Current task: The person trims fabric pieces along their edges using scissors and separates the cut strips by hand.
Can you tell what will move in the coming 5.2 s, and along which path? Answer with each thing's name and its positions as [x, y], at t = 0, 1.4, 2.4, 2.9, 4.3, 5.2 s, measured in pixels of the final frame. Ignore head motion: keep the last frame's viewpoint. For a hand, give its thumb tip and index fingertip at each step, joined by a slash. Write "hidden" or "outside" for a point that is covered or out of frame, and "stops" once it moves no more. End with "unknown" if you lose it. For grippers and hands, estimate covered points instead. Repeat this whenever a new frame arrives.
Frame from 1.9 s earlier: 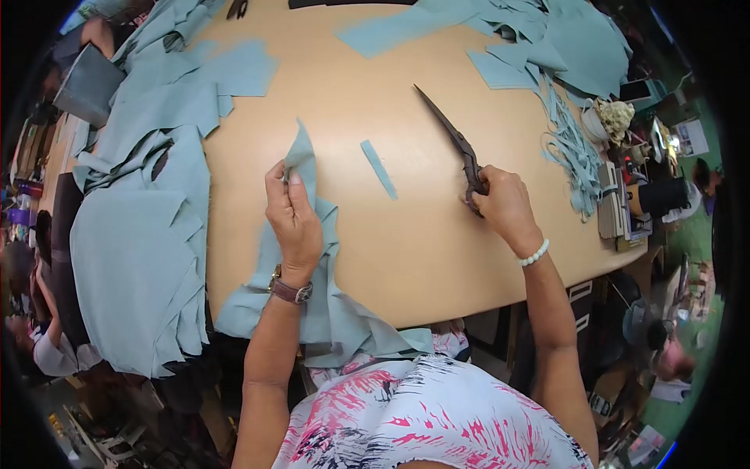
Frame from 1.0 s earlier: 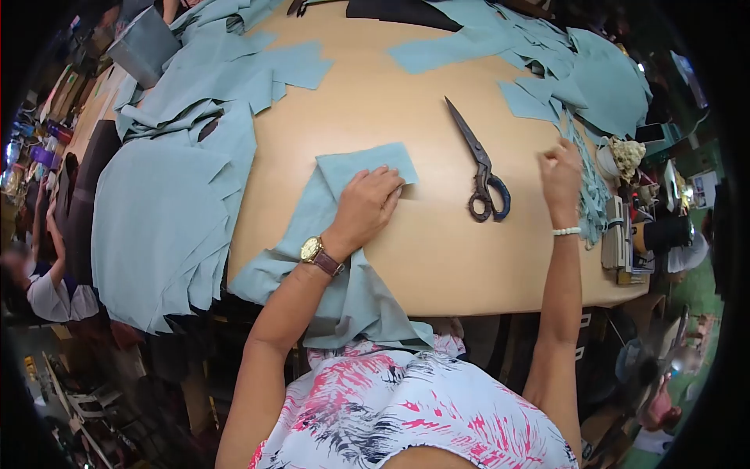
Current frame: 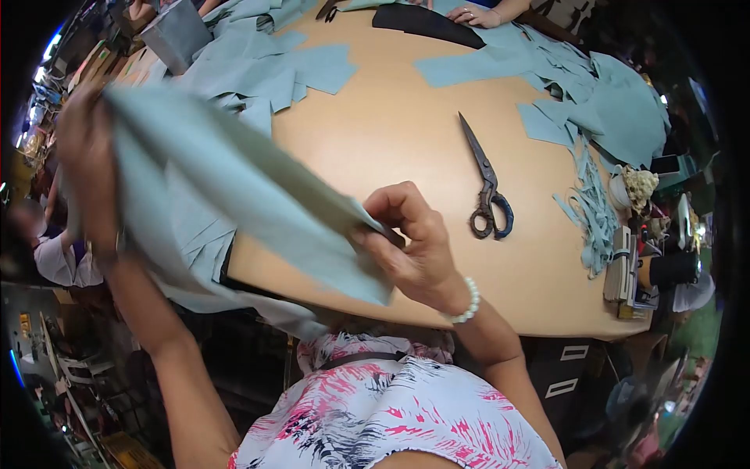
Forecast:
large dark tailor's scissors: [487, 179] [487, 179] [486, 178] [473, 298] [449, 321] [444, 310]
large light blue fabric piece with curved cutout: [223, 193] [319, 127] [292, 130] [295, 134] [310, 139] [304, 147]
left hand: [100, 100]/[101, 81] [245, 94]/[246, 89] [412, 283]/[414, 254] [414, 288]/[428, 270] [417, 291]/[429, 278] [418, 293]/[428, 283]
right hand: [360, 231]/[363, 212] [443, 268]/[445, 256] [484, 214]/[493, 202] [477, 354]/[486, 348] [444, 377]/[463, 378] [440, 361]/[456, 358]

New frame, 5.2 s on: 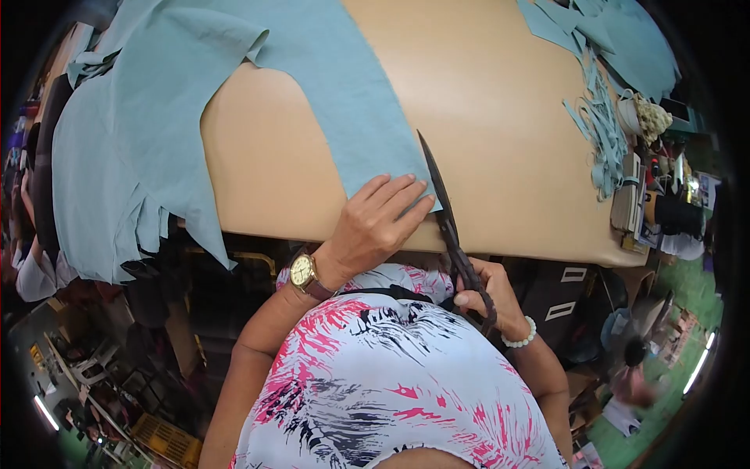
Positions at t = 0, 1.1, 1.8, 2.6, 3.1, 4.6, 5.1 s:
large dark tailor's scissors: [450, 234] [459, 246] [450, 227] [445, 232] [447, 239] [429, 207] [430, 217]
large light blue fabric piece with curved cutout: [240, 41] [226, 38] [230, 47] [234, 57] [238, 52] [238, 65] [236, 68]
left hand: [413, 211]/[426, 198] [369, 100]/[365, 63] unknown
right hand: [447, 298]/[465, 291] [473, 299]/[473, 299] [461, 281]/[471, 283] [453, 282]/[462, 286] [450, 291]/[463, 294] [430, 258]/[438, 265] [427, 261]/[440, 272]

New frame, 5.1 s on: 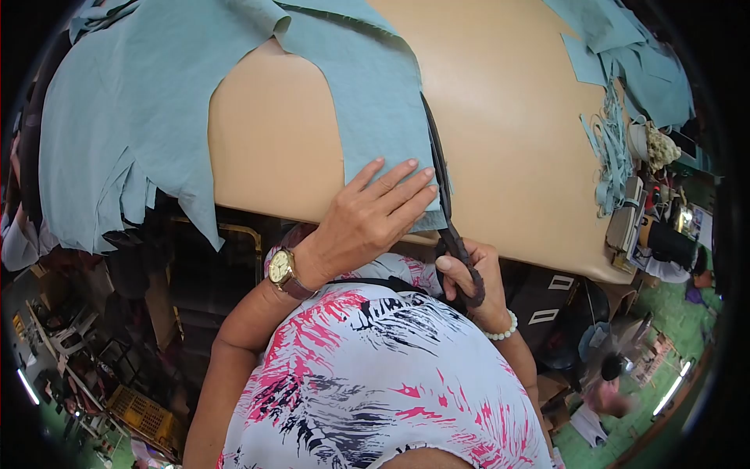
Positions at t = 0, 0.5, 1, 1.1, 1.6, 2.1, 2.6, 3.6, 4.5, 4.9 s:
large dark tailor's scissors: [446, 213] [445, 198] [440, 201] [439, 199] [441, 190] [450, 201] [455, 223] [500, 199] stops
large light blue fabric piece with curved cutout: [255, 26] [253, 30] [255, 27] [252, 19] [292, 4] [288, 6] [290, 59] [342, 39] [360, 20] [348, 1]
right hand: [435, 257]/[445, 270] [446, 243]/[446, 255] [432, 242]/[436, 254] [429, 244]/[433, 253] [436, 243]/[438, 256] [454, 246]/[455, 265] [468, 283]/[472, 290] [500, 248]/[504, 264] stops

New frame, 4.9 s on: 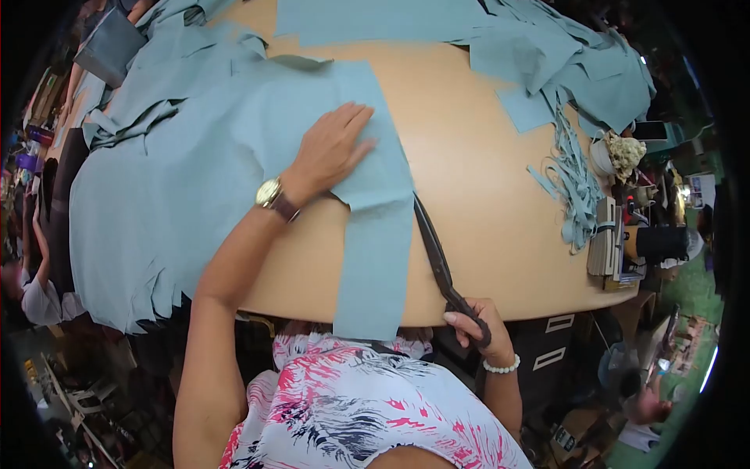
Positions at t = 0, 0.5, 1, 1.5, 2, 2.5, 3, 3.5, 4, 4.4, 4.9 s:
large dark tailor's scissors: [442, 276] [428, 304] [429, 305] [429, 309] [420, 299] [417, 301] [418, 306] [416, 302] stops
large light blue fabric piece with curved cutout: [293, 141] [283, 183] [289, 168] [295, 180] [290, 193] [293, 201] [293, 204] [296, 205] [299, 207] [293, 195] [298, 177]
left hand: [370, 144]/[368, 111] [368, 246]/[379, 200] [377, 158]/[379, 119] [390, 269]/[401, 246] [390, 279]/[399, 264] [388, 285]/[400, 270] [387, 287]/[399, 271] [388, 290]/[400, 275] [386, 294]/[398, 280] [363, 177]/[366, 158] [386, 139]/[391, 97]
right hand: [447, 315]/[456, 327] [437, 345]/[443, 354] [436, 344]/[441, 353] [441, 353]/[438, 356] [425, 348]/[426, 346] [417, 346]/[420, 349] [412, 351]/[422, 354] [407, 346]/[419, 350] [403, 336]/[411, 344] stops

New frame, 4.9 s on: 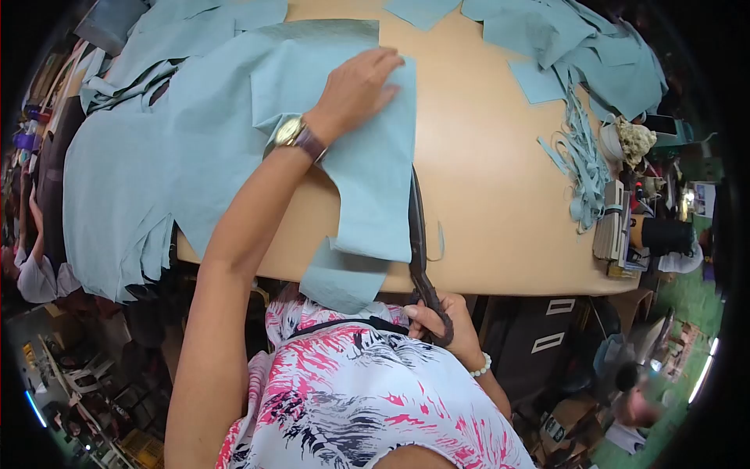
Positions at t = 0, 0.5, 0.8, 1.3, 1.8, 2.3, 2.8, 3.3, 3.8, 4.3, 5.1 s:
large dark tailor's scissors: [418, 263] [417, 254] [411, 236] [408, 233] [408, 238] [405, 199] [410, 202] [412, 205] [420, 222] [427, 211] [428, 218]
left hand: [394, 94]/[401, 52] [389, 189]/[402, 147] [394, 196]/[396, 136] unknown
right hand: [409, 307]/[415, 317] [415, 300]/[418, 314] [422, 277]/[418, 295] [417, 274]/[414, 292] [408, 279]/[410, 296] [416, 244]/[411, 267] [416, 248]/[415, 275] [410, 248]/[409, 270] [406, 263]/[407, 286] [429, 251]/[414, 274] [423, 254]/[414, 277]

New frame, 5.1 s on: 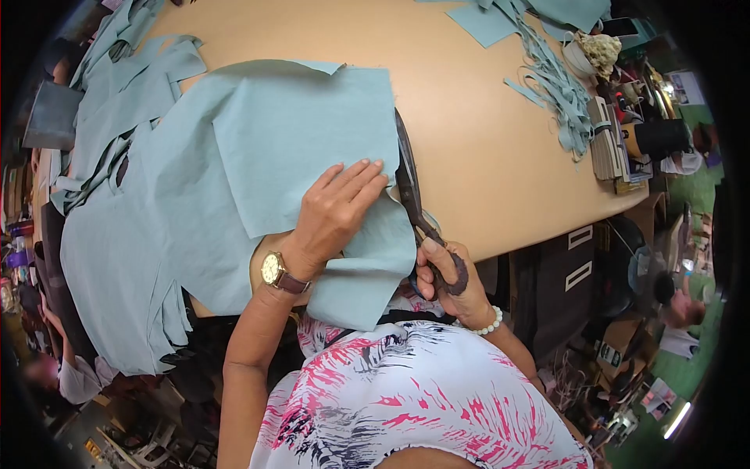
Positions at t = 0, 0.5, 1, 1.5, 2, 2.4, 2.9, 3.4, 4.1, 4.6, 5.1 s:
large dark tailor's scissors: [414, 209] [412, 213] [410, 190] [407, 190] [406, 183] [407, 173] [444, 154] [472, 93] stops
large light blue fabric piece with curved cutout: [267, 170] [270, 171] [270, 175] [269, 173] [265, 184] [266, 189] [259, 188] [251, 206] [292, 220] [319, 243] [325, 229]
left hand: [362, 192]/[381, 175] [364, 187]/[377, 173] [371, 201]/[380, 188] [368, 198]/[377, 184] [370, 201]/[379, 187] [365, 207]/[377, 192] [333, 200]/[337, 180] [301, 276]/[304, 258] [198, 207]/[176, 200] [214, 215]/[196, 203] [233, 188]/[228, 160]
right hand: [424, 240]/[422, 264] [417, 245]/[421, 271] [420, 214]/[416, 239] [412, 216]/[411, 240] [412, 204]/[412, 232] [412, 188]/[411, 219] [433, 184]/[450, 206] [403, 196]/[420, 150] [564, 40]/[578, 33] [437, 159]/[445, 150] [447, 180]/[456, 182]

